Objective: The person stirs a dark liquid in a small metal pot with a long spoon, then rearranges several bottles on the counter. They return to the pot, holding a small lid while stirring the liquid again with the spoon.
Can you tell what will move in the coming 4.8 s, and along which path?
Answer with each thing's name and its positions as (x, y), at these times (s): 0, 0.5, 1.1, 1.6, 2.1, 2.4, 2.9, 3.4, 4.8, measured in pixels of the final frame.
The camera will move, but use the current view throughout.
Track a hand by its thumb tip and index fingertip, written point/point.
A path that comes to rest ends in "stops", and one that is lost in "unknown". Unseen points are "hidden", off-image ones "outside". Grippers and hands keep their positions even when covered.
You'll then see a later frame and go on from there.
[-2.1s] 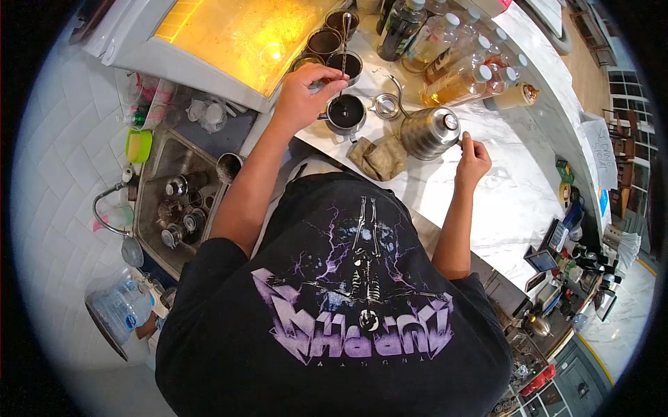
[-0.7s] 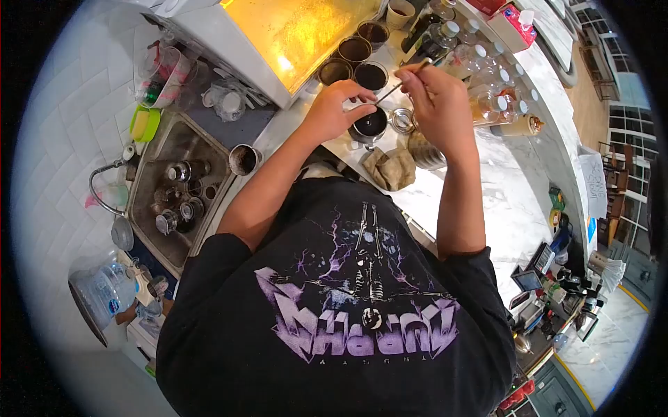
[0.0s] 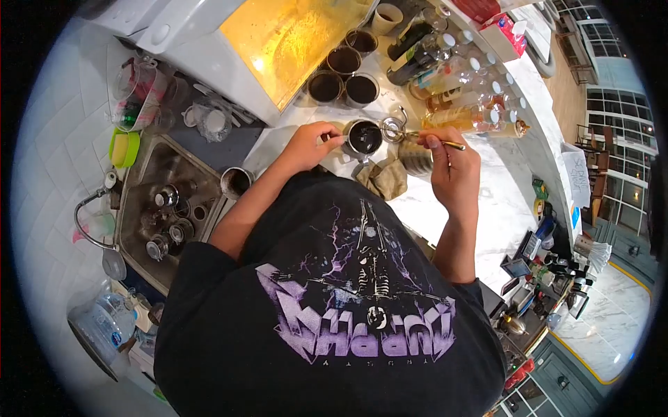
long metal bar spoon: (415, 136) (421, 140) (417, 145) (416, 143) (423, 145) (419, 145) (419, 148) (422, 156) (418, 156)
right hand: (428, 141)/(426, 137) (427, 144)/(429, 144) (423, 146)/(426, 148) (422, 147)/(423, 149) (428, 149)/(431, 151) (424, 149)/(426, 150) (425, 155)/(430, 155) (427, 163)/(432, 162) (426, 163)/(428, 162)

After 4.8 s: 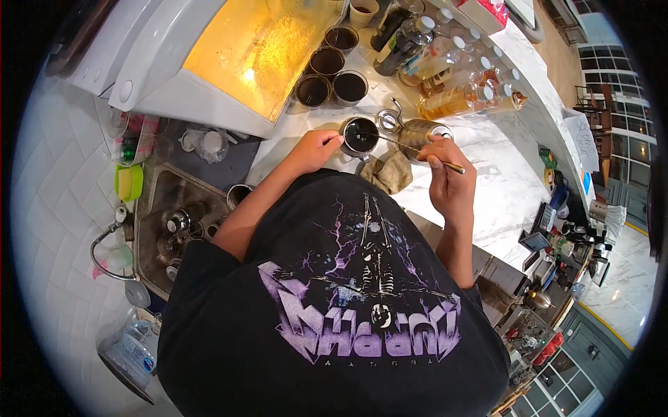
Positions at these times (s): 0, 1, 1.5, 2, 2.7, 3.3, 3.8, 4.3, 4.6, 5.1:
long metal bar spoon: (413, 149) (412, 144) (415, 144) (418, 147) (412, 141) (424, 143) (425, 145) (427, 147) (428, 141) (433, 131)
left hand: (342, 140)/(335, 147) (343, 140)/(336, 147) (342, 140)/(335, 148) (341, 138)/(335, 147) (344, 132)/(340, 133) (345, 128)/(342, 126) stops
right hand: (422, 155)/(424, 153) (418, 149)/(421, 147) (423, 150)/(426, 149) (426, 151)/(430, 148) (416, 145)/(419, 144) (433, 145)/(435, 145) (442, 147)/(438, 148) (448, 149)/(441, 150) (456, 146)/(443, 144) (438, 128)/(428, 126)

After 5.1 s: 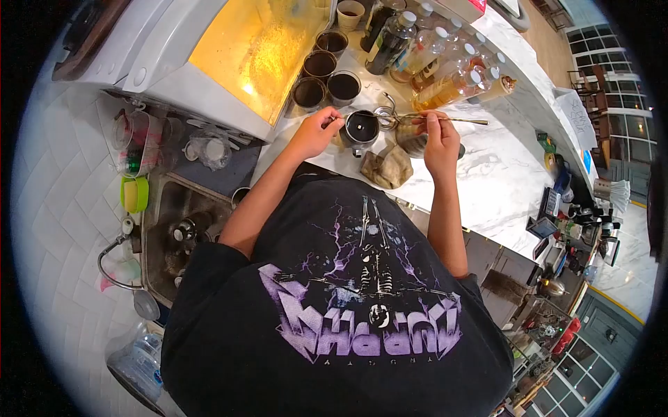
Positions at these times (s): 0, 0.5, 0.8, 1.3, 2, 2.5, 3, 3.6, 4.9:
long metal bar spoon: (426, 118) (413, 109) (400, 108) (419, 104) (416, 142) (400, 142) (426, 124) (446, 105) (469, 165)
left hand: (342, 124)/(340, 123) (339, 125)/(338, 122) (339, 121)/(340, 116) (338, 120)/(342, 116) (338, 120)/(341, 116) (339, 120)/(341, 116) (338, 124)/(339, 120) (339, 130)/(337, 125) (341, 169)/(334, 159)
right hand: (430, 114)/(420, 114) (422, 102)/(413, 106) (404, 107)/(401, 109) (408, 117)/(406, 117) (392, 145)/(391, 141) (391, 143)/(390, 142) (409, 135)/(406, 135) (424, 114)/(415, 115) (456, 183)/(448, 176)

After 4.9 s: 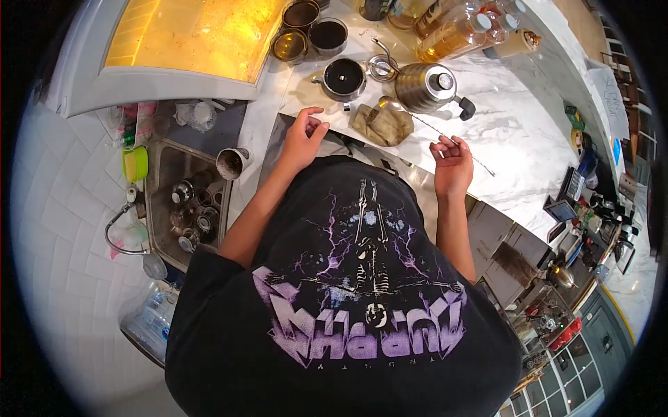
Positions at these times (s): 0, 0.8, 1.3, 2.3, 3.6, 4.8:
long metal bar spoon: (436, 132) (418, 118) (432, 128) stops
small round metal lid: (382, 68) (382, 68) (382, 68) (379, 62) (342, 73) (343, 75)
left hand: (326, 125)/(320, 113) (333, 129)/(328, 118) (334, 122)/(329, 112) (326, 124)/(321, 114) (311, 82)/(312, 78) (308, 84)/(306, 75)
right hand: (462, 146)/(453, 138) (436, 125)/(426, 119) (440, 123)/(430, 128) (379, 80)/(379, 79) (362, 69)/(363, 69) (346, 81)/(365, 51)

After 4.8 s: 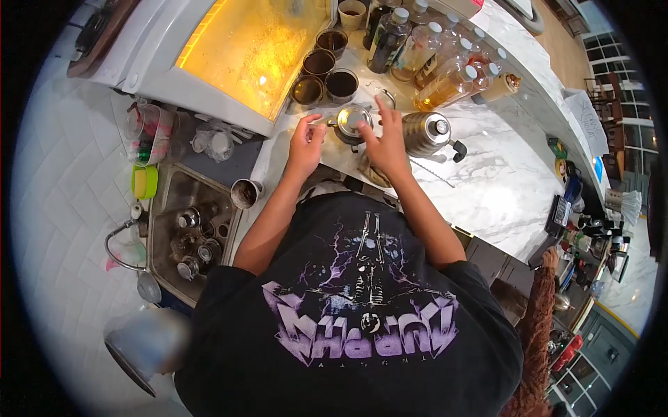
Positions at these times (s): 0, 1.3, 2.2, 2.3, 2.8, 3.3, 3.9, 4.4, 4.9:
bottle of golden syrup: (444, 89) (470, 91) (498, 96) (496, 94) (507, 86) (515, 86) stops
bottle of amber syrup: (479, 79) (479, 79) (479, 79) (479, 79) (479, 79) (491, 104) (526, 109) (537, 108) (537, 108)
nearly empty clear bottle: (438, 65) (438, 65) (438, 65) (438, 65) (438, 65) (438, 65) (446, 66) (464, 77) (528, 142)
left hand: (324, 126)/(322, 118) (378, 165)/(375, 155) (445, 169)/(443, 160) (445, 171)/(443, 161) (464, 173)/(463, 161) (461, 160)/(460, 150) (468, 55)/(457, 33) (483, 72)/(477, 54) (543, 142)/(544, 127)
right hand: (359, 125)/(375, 100) (498, 97)/(511, 86) (513, 88)/(521, 79) (511, 85)/(520, 76) (516, 84)/(528, 70) (494, 100)/(501, 95) (525, 96)/(532, 92) (523, 132)/(528, 126) (525, 160)/(527, 154)

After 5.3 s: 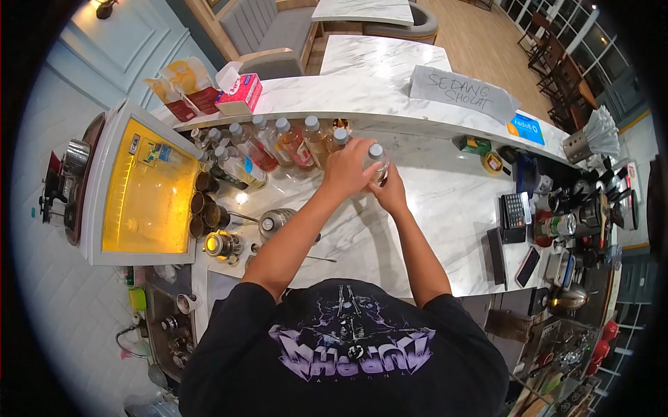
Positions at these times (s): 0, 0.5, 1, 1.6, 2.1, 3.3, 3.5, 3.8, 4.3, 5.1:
bottle of amber syrup: (339, 142) (346, 157) (370, 148) (367, 142) (385, 144) stops
nearly empty clear bottle: (377, 167) (373, 162) (395, 153) (396, 147) (414, 144) stops
caramel sauce squeeze bottle: (340, 124) (340, 124) (340, 124) (340, 124) (340, 124) (344, 141) (346, 149) (344, 149) stops
pale syrup bottle with blue label: (241, 169) (241, 169) (241, 169) (241, 169) (241, 169) (241, 169) (241, 169) (241, 169) (241, 169) (255, 171)
left hand: (377, 165)/(371, 144) (355, 143)/(353, 127) (377, 132)/(375, 119) (364, 164)/(353, 142) (376, 170)/(369, 148) (308, 208)/(309, 195) (303, 209)/(304, 197) (295, 213)/(295, 199) (220, 202)/(219, 191) (224, 166)/(204, 151)
right hand: (367, 183)/(382, 158) (363, 180)/(379, 158) (383, 170)/(400, 151) (385, 164)/(402, 149) (401, 160)/(418, 143) (338, 154)/(357, 137) (339, 162)/(359, 143) (340, 162)/(361, 140) (300, 185)/(310, 171) (244, 169)/(252, 155)

